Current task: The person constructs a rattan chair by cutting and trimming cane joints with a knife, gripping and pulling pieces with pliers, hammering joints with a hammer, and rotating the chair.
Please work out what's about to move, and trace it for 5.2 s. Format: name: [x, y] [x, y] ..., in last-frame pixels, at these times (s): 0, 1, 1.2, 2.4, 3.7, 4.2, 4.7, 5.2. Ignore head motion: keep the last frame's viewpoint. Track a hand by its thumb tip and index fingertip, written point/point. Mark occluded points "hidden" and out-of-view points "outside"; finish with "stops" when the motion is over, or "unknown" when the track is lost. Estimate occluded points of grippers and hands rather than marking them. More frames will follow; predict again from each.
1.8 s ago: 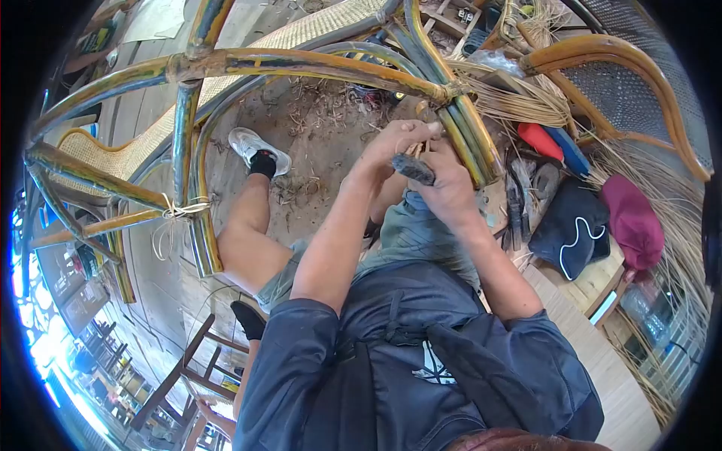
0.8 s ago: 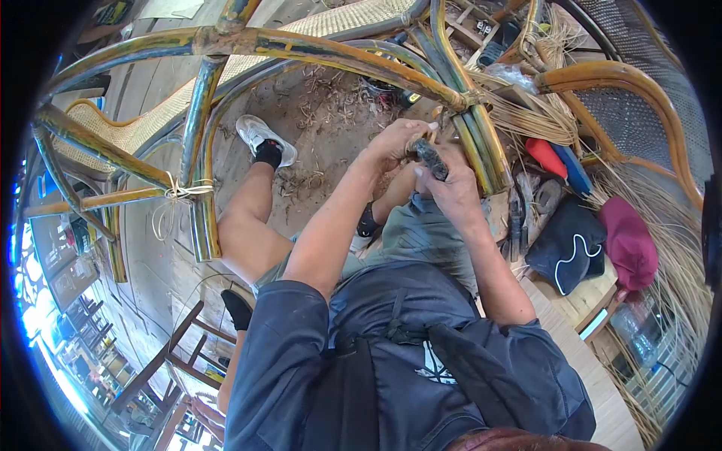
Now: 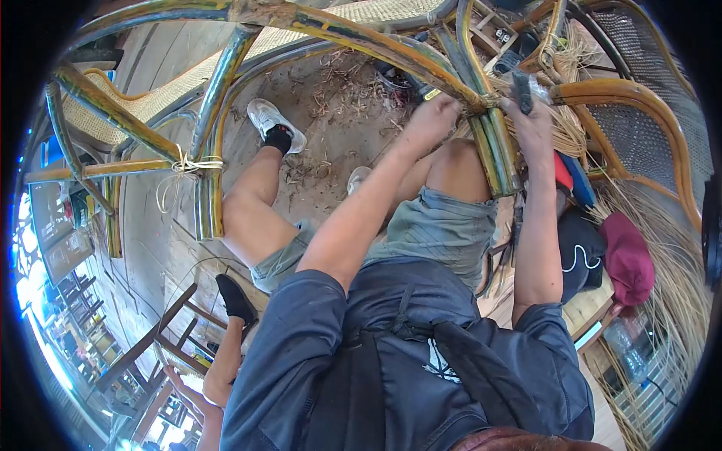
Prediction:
rattan chair with woven seat: [220, 68] [236, 61] [232, 67] [258, 55] [257, 56] [217, 81] stops
knife with dark wrapped handle: [521, 92] [489, 74] [489, 104] [509, 206] [506, 215] stops
hammer with black wrapped grip: hidden hidden hidden hidden hidden [550, 217] [537, 204] [489, 266]
left hand: [458, 104]/[459, 108] [459, 95]/[450, 77] [460, 92]/[458, 83] [498, 82]/[488, 75] [499, 100]/[493, 101] [467, 137]/[467, 116] [470, 89]/[479, 96] [463, 96]/[470, 101]
right hand: [504, 98]/[510, 99] [491, 85]/[502, 79] [495, 120]/[508, 115] [508, 218]/[516, 208] [484, 250]/[490, 244] [534, 234]/[532, 217] [525, 231]/[535, 220] [482, 279]/[487, 273]

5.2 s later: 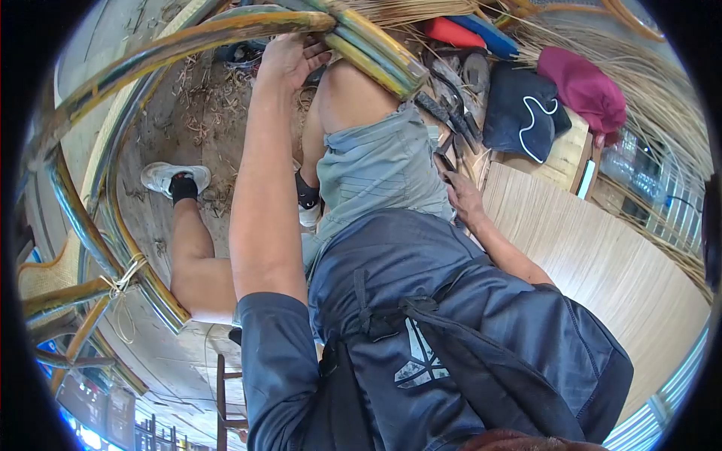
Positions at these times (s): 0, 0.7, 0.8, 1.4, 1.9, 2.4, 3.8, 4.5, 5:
rattan chair with woven seat: [85, 147] [85, 147] [85, 147] [80, 174] [82, 166] [78, 168] [78, 171] [79, 183] [81, 188]
pliers with yellowish handles: [467, 163] [472, 175] [484, 170] [317, 97] [311, 86] [301, 109] [301, 83] [307, 71] [280, 180]
left hand: [305, 25]/[317, 24] [299, 56]/[309, 58] [277, 71]/[285, 71] [191, 20]/[203, 14] [194, 12]/[208, 8] [193, 10]/[212, 11] [197, 11]/[211, 9] [194, 20]/[206, 14] [187, 21]/[193, 20]
right hand: [447, 184]/[449, 175] [465, 173]/[463, 167] [486, 158]/[482, 155] [306, 108]/[302, 98] [299, 84]/[295, 91] [289, 117]/[285, 113] [286, 86]/[286, 82] [291, 69]/[294, 79] [244, 173]/[253, 175]

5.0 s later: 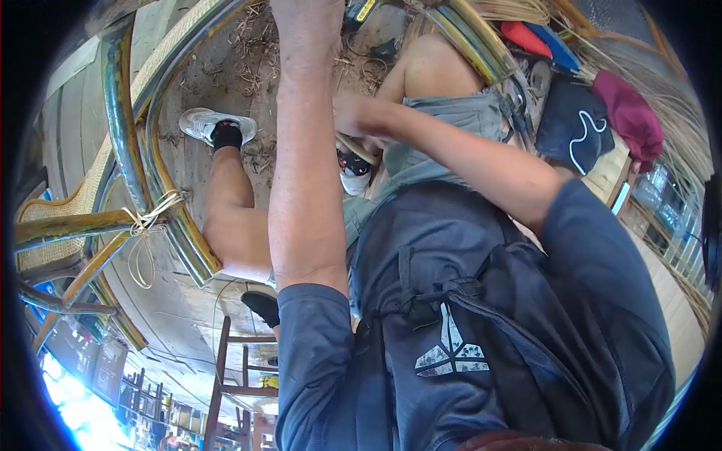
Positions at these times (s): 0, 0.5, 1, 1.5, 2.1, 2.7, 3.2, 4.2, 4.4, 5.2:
rattan chair with woven seat: [124, 101] [120, 117] [120, 117] [124, 99] [133, 94] [130, 101] [136, 101] [164, 45] [186, 24] outside
pliers with yellowish handles: [350, 138] [469, 140] [512, 11] outside outside outside outside [478, 1] [511, 41] hidden
left hand: outside [415, 2]/[432, 18] [431, 11]/[413, 14] outside outside outside outside outside outside outside
right hand: [313, 123]/[319, 127] [462, 155]/[457, 148] [520, 38]/[509, 18] outside [490, 19]/[485, 14] outside outside [459, 17]/[457, 15] [494, 53]/[501, 57] [506, 158]/[508, 154]

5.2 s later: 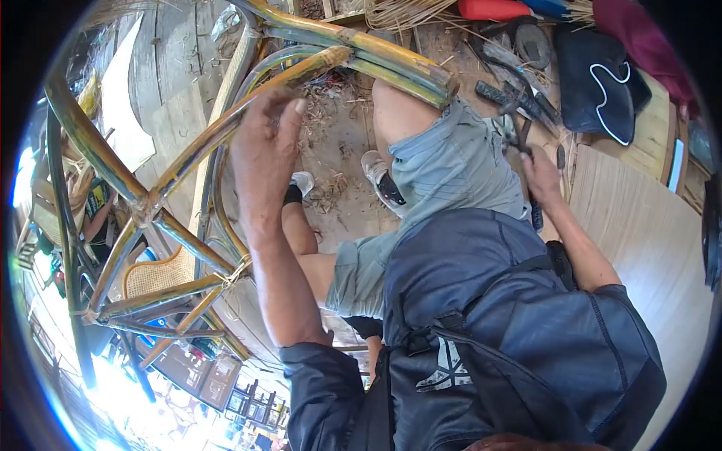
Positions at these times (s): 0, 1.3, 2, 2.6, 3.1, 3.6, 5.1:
rattan chair with woven seat: [186, 209] [188, 208] [181, 207] [165, 198] [165, 198] [124, 260] [171, 266]
hammer with black wrapped grip: [527, 158] [477, 61] [433, 38] [466, 72] [490, 85] [505, 113] hidden
left hand: [300, 101]/[283, 91] [301, 83]/[281, 78] [284, 79]/[283, 80] [340, 96]/[331, 89] [357, 73]/[361, 76] [75, 317]/[77, 292] [105, 204]/[107, 222]
right hand: [524, 156]/[527, 150] [446, 19]/[454, 53] [426, 59]/[438, 44] [456, 86]/[457, 80] [489, 104]/[494, 91] [520, 123]/[522, 109] [356, 169]/[349, 143]

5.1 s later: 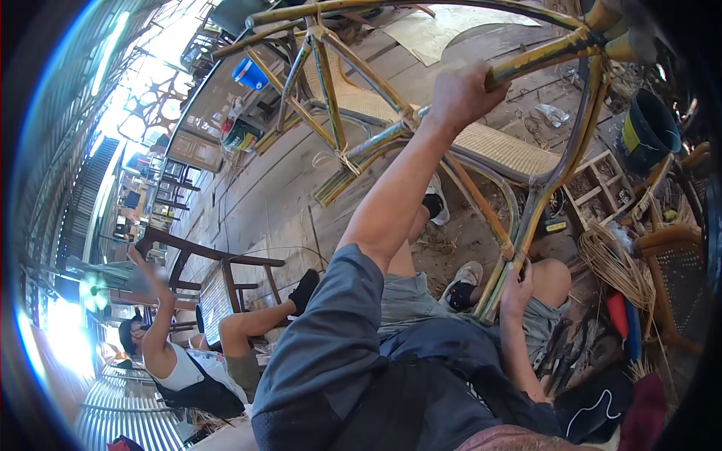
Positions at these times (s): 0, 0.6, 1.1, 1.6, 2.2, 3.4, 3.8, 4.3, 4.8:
rattan chair with woven seat: [412, 118] [392, 117] [383, 130] [402, 140] [421, 144] [397, 179] [403, 169] [432, 167] [428, 149]
knife with dark wrapped handle: hidden hidden hidden hidden hidden hidden hidden [566, 373] [564, 334]
left hand: [507, 88]/[485, 80] [455, 125]/[445, 113] [406, 169]/[401, 161] [426, 187]/[424, 184] [441, 209]/[465, 212] [463, 221]/[470, 228] [447, 211]/[459, 216] [453, 242]/[468, 244] [458, 233]/[476, 231]
right hand: [512, 265]/[522, 255] [495, 237]/[495, 237] [483, 212]/[470, 214] [494, 209]/[490, 211] [565, 303]/[562, 297] [554, 384]/[557, 385] [550, 387]/[560, 389] [547, 393]/[561, 394] [557, 341]/[573, 334]

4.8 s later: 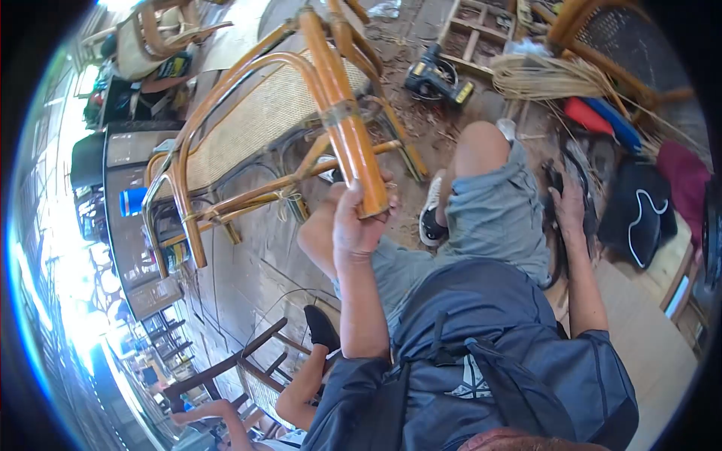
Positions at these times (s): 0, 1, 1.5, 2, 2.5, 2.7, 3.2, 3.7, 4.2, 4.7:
rattan chair with woven seat: [276, 135] [255, 134] [255, 124] [254, 131] [254, 126] [253, 125] [247, 121] [235, 120] stops
knife with dark wrapped handle: [554, 178] [600, 162] [352, 30] [307, 25] [299, 20] [300, 13] [306, 10] [304, 6] [299, 6] [299, 14]
left hand: [352, 185]/[373, 165] [293, 29]/[274, 26] [243, 39]/[250, 47] [241, 41]/[246, 49] [243, 44]/[248, 50] [240, 42]/[243, 48] [240, 42]/[241, 46] [284, 27]/[276, 21] [252, 12]/[255, 19] [236, 25]/[238, 17]
right hand: [553, 190]/[563, 171] [606, 170]/[597, 166] [358, 36]/[371, 42] [300, 17]/[315, 22] [301, 14]/[318, 14] [298, 4]/[319, 2] [306, 2]/[329, 1] outside outside [299, 1]/[319, 1]

